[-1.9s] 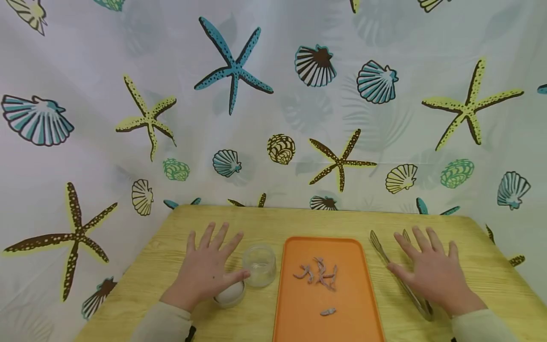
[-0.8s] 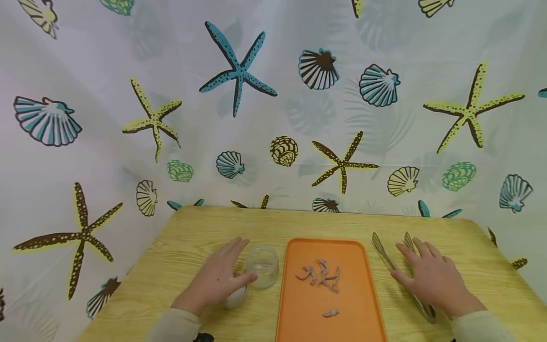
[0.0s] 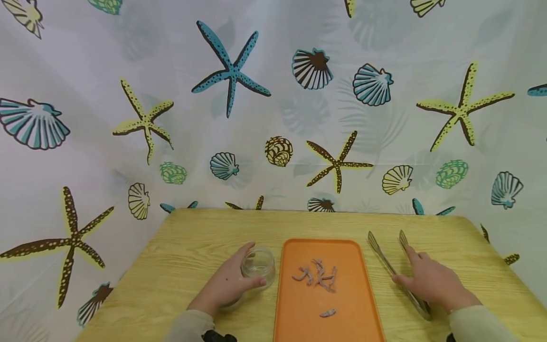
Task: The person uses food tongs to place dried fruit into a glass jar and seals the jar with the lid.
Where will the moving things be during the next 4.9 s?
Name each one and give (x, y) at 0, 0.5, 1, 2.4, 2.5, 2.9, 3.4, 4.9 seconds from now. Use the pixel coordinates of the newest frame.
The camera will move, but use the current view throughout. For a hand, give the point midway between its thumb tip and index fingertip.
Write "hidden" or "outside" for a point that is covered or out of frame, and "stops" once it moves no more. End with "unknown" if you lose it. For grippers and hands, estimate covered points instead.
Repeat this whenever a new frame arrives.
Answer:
metal food tongs: (400, 270) (403, 268) (388, 253) (336, 274) (336, 275) (338, 272) (339, 269) (305, 245)
curved dried fruit strip: (299, 276) (299, 276) (299, 276) (299, 276) (299, 276) (302, 280) (302, 279) (272, 245)
right hand: (372, 252) (375, 257) (365, 249) (323, 268) (323, 269) (325, 267) (327, 264) (297, 243)

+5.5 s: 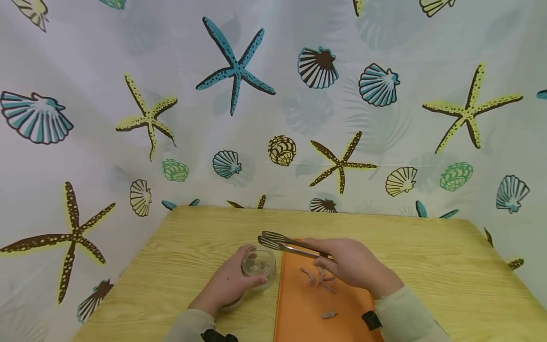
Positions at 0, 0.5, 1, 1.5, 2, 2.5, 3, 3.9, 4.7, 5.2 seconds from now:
metal food tongs: (296, 247) (310, 250) (326, 256) (340, 264) (344, 266) (344, 262) (340, 261) (317, 254) (291, 251) (287, 250)
short dried fruit strip: hidden (322, 266) (322, 266) (322, 266) (324, 268) (323, 266) (320, 265) (297, 256) (269, 256) (263, 270)
right hand: (289, 244) (302, 248) (315, 254) (328, 260) (332, 262) (332, 258) (328, 256) (307, 251) (286, 248) (282, 246)

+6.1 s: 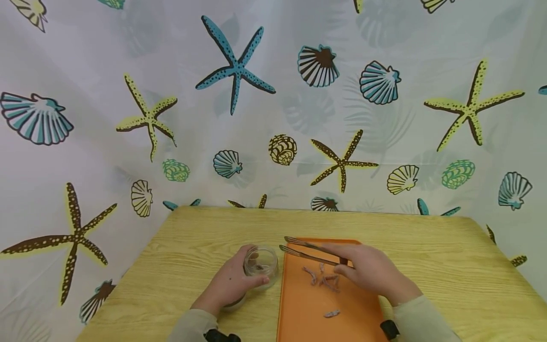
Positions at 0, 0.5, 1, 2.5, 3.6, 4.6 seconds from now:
metal food tongs: (318, 252) (335, 256) (345, 262) (347, 264) (333, 259) (301, 255)
thin dried fruit strip: (322, 269) (322, 269) (322, 269) (327, 265) (313, 258) (278, 258)
right hand: (306, 249) (322, 253) (332, 257) (334, 259) (321, 255) (295, 251)

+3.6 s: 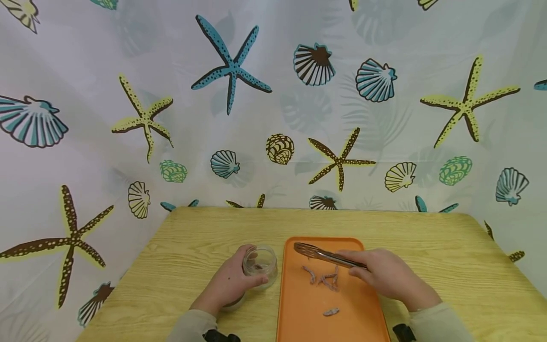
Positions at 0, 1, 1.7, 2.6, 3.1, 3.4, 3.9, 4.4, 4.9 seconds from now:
metal food tongs: (331, 257) (300, 254) (294, 253) (319, 262) (331, 265) (332, 270) (334, 270) (335, 268) (331, 266)
thin dried fruit strip: (309, 256) (275, 258) hidden hidden hidden hidden hidden hidden hidden
right hand: (319, 254) (293, 250) (290, 249) (310, 256) (319, 260) stops

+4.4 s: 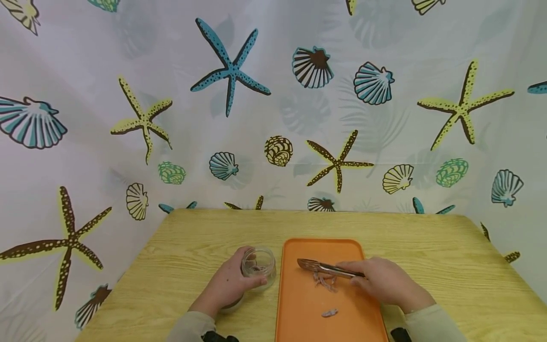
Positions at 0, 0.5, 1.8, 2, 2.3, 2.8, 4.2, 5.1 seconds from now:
metal food tongs: (333, 270) (330, 267) (291, 251) (290, 250) (288, 249) (288, 249) (344, 258) (357, 267)
bent dried fruit strip: (315, 275) (310, 269) (269, 257) (268, 255) (265, 255) hidden hidden hidden
right hand: (322, 263) (318, 261) (285, 247) (284, 246) (283, 246) (281, 246) (331, 255) (343, 263)

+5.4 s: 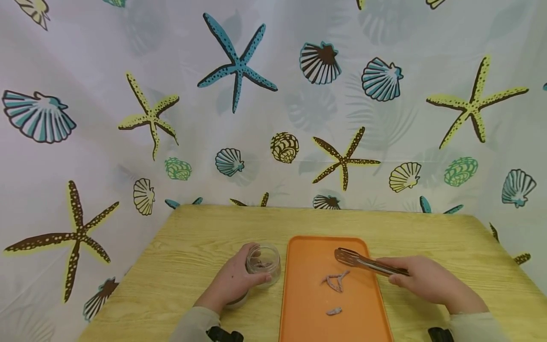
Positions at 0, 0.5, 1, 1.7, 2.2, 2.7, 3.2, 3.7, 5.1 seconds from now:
metal food tongs: (372, 265) (386, 274) (382, 271) (377, 257) (385, 252) (402, 232) (416, 225) (418, 220) (353, 236)
long dried fruit strip: (343, 275) (343, 275) (337, 269) (364, 229) (392, 212) (392, 212) (392, 212) (391, 213) (308, 221)
right hand: (356, 260) (369, 267) (367, 265) (363, 253) (368, 251) (380, 234) (393, 227) (397, 224) (339, 235)

